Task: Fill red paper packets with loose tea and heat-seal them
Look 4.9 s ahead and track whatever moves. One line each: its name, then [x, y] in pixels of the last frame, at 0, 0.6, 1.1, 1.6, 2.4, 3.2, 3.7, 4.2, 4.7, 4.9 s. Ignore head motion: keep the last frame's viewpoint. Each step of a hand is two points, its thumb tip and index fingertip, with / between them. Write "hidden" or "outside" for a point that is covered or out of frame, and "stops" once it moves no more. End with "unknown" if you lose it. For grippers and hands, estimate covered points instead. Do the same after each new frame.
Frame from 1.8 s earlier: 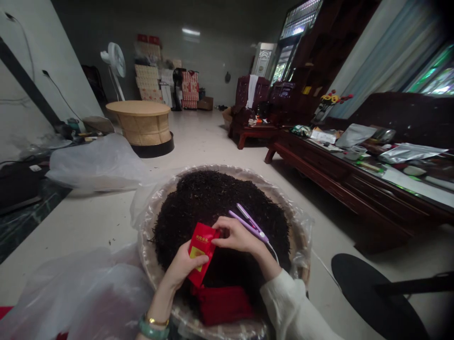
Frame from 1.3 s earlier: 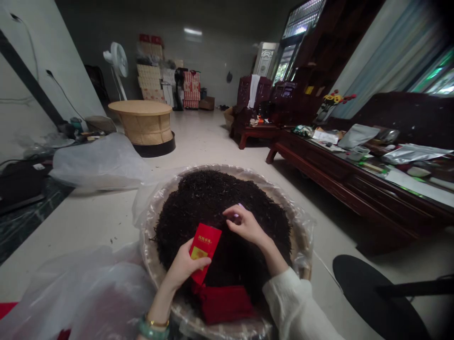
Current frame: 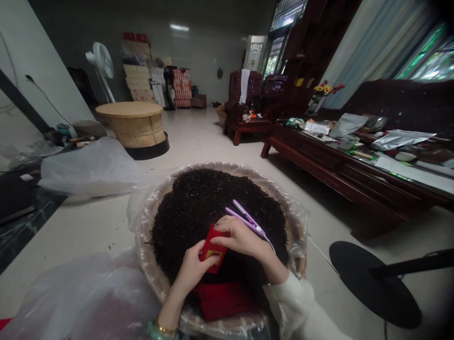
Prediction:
red paper packet with gold label: [214, 248] [216, 260] [212, 262] [213, 258] [215, 266] [213, 263] [211, 261] [212, 268] stops
purple heat-sealing iron: [247, 219] [247, 219] [247, 219] [247, 219] [247, 219] [240, 213] [246, 214] [225, 244] stops
left hand: [219, 257]/[217, 249] [213, 243]/[216, 239] [211, 242]/[214, 246] [209, 240]/[212, 245] [227, 256]/[219, 246] [228, 254]/[222, 249] [224, 252]/[219, 247] [227, 257]/[221, 250] stops
right hand: [209, 242]/[218, 249] [214, 238]/[211, 232] [215, 246]/[219, 240] [216, 244]/[223, 245] [218, 241]/[221, 248] [233, 217]/[236, 205] [242, 218]/[241, 206] [222, 248]/[215, 244] [223, 246]/[217, 246] [225, 246]/[217, 242]

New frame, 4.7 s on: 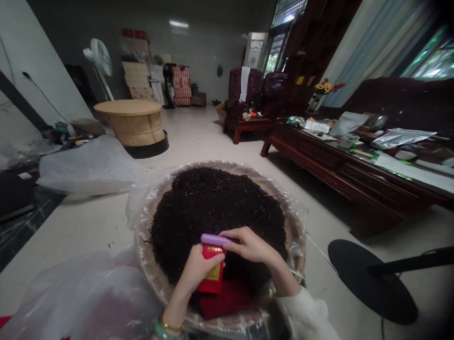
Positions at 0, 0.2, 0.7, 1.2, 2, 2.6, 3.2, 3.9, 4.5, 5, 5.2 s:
red paper packet with gold label: [212, 267] [212, 267] [212, 271] [211, 268] [211, 267] [211, 249] [213, 246] [212, 250] [214, 258] [220, 225] [213, 213]
purple heat-sealing iron: [225, 243] [226, 242] [227, 242] [225, 239] [227, 239] [226, 226] [230, 221] [232, 222] [245, 227] stops
left hand: [226, 254]/[219, 250] [227, 256]/[220, 250] [212, 235]/[217, 235] [212, 232]/[217, 234] [213, 233]/[217, 234] [215, 218]/[219, 221] [226, 244]/[221, 234] [225, 248]/[220, 238] [227, 256]/[222, 246] [207, 226]/[202, 216] [259, 276]/[269, 278]
right hand: [222, 245]/[216, 245] [224, 245]/[216, 240] [223, 246]/[216, 242] [217, 240]/[218, 238] [217, 240]/[217, 237] [217, 223]/[218, 224] [223, 220]/[221, 217] [226, 215]/[227, 209] [212, 226]/[219, 237] [235, 205]/[234, 214] [234, 204]/[229, 213]

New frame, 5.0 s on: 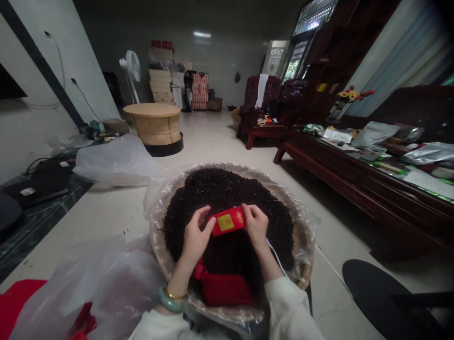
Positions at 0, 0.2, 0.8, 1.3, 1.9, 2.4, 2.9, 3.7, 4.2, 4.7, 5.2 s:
red paper packet with gold label: [228, 221] [222, 209] hidden hidden hidden hidden hidden hidden hidden hidden hidden
red paper packet with gold label: hidden hidden hidden hidden [216, 217] [220, 241] [219, 247] [212, 255] [213, 242] [217, 237] [216, 238]
left hand: [216, 219]/[212, 211] [262, 269]/[272, 272] [269, 283]/[274, 279] [217, 230]/[219, 229] [221, 224]/[222, 218] [224, 230]/[227, 230] [226, 238]/[228, 236] [218, 231]/[216, 236] [213, 229]/[213, 232] [218, 240]/[220, 223] [209, 246]/[215, 226]
right hand: [244, 204]/[242, 213] [243, 202]/[238, 211] [224, 227]/[222, 229] [225, 277]/[219, 271] [225, 228]/[221, 230] [224, 223]/[216, 210] [223, 224]/[221, 228] [220, 240]/[215, 242] [216, 243]/[216, 242] [222, 231]/[219, 244] [219, 234]/[211, 242]

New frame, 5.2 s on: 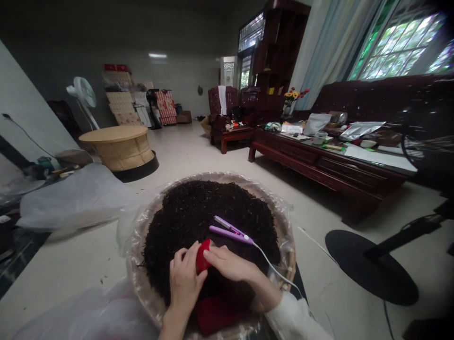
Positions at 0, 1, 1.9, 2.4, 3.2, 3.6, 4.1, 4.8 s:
red paper packet with gold label: [202, 257] [181, 253] [186, 251] [187, 252] [202, 245] [202, 255] [196, 261] [209, 223]
handful of dark tea leaves: hidden hidden [214, 232] [215, 228] [214, 226] [219, 227] [223, 223] [223, 204]
left hand: [198, 267]/[200, 244] [183, 256]/[175, 241] [189, 256]/[181, 241] [190, 257]/[182, 241] [206, 250]/[201, 228] [198, 246]/[211, 235] [200, 239]/[205, 240] [203, 220]/[208, 220]
right hand: [202, 252]/[197, 263] [188, 255]/[190, 231] [209, 217]/[207, 221] [224, 213]/[209, 215] [216, 213]/[210, 215] [217, 213]/[214, 215] [224, 212]/[220, 212] [226, 194]/[223, 192]

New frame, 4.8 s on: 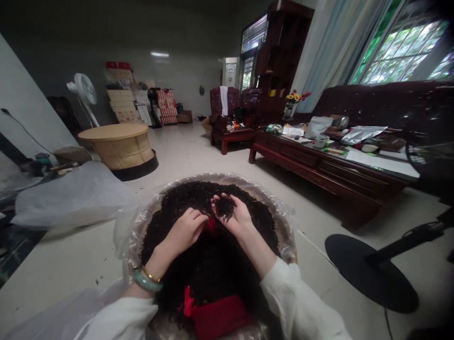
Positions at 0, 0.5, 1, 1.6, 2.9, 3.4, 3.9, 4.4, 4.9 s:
red paper packet with gold label: [209, 227] [212, 227] [214, 227] [210, 228] [192, 268] [193, 268] [198, 266] [196, 264] [200, 257]
handful of dark tea leaves: [224, 207] [215, 200] [213, 205] hidden hidden hidden hidden hidden hidden
left hand: [203, 223]/[208, 223] [209, 219]/[212, 221] [212, 220]/[212, 222] [206, 221]/[207, 221] [183, 257]/[190, 260] [186, 257]/[192, 262] [196, 252]/[201, 257] [191, 251]/[198, 253] [210, 273]/[209, 259]
right hand: [227, 197]/[224, 195] [219, 185]/[212, 187] [220, 181]/[207, 192] [206, 224]/[212, 229] [215, 276]/[203, 265] [227, 254]/[219, 248] [212, 248]/[199, 242] [200, 265]/[197, 257] [203, 249]/[206, 256]

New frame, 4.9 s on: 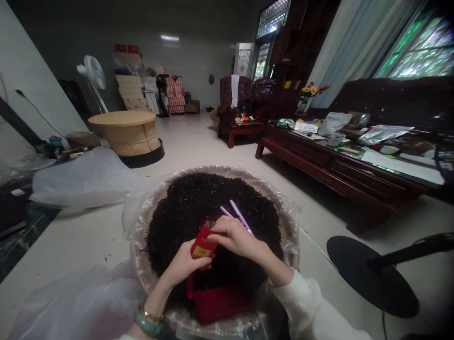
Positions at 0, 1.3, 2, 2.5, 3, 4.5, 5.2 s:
red paper packet with gold label: [204, 246] [198, 247] [206, 257] [204, 261] [208, 266] [207, 259] [209, 268]
purple heat-sealing iron: [238, 217] [238, 217] [238, 217] [238, 217] [238, 217] [235, 213] [220, 242]
left hand: [212, 261]/[212, 248] [208, 259]/[204, 252] [216, 255]/[214, 249] [212, 252]/[211, 247] [224, 257]/[218, 256] [219, 247]/[215, 243] [224, 256]/[221, 252]
right hand: [207, 238]/[209, 245] [207, 233]/[204, 217] [193, 242]/[202, 237] [199, 245]/[210, 246] [197, 249]/[204, 245] [232, 219]/[232, 205] [216, 247]/[205, 240]

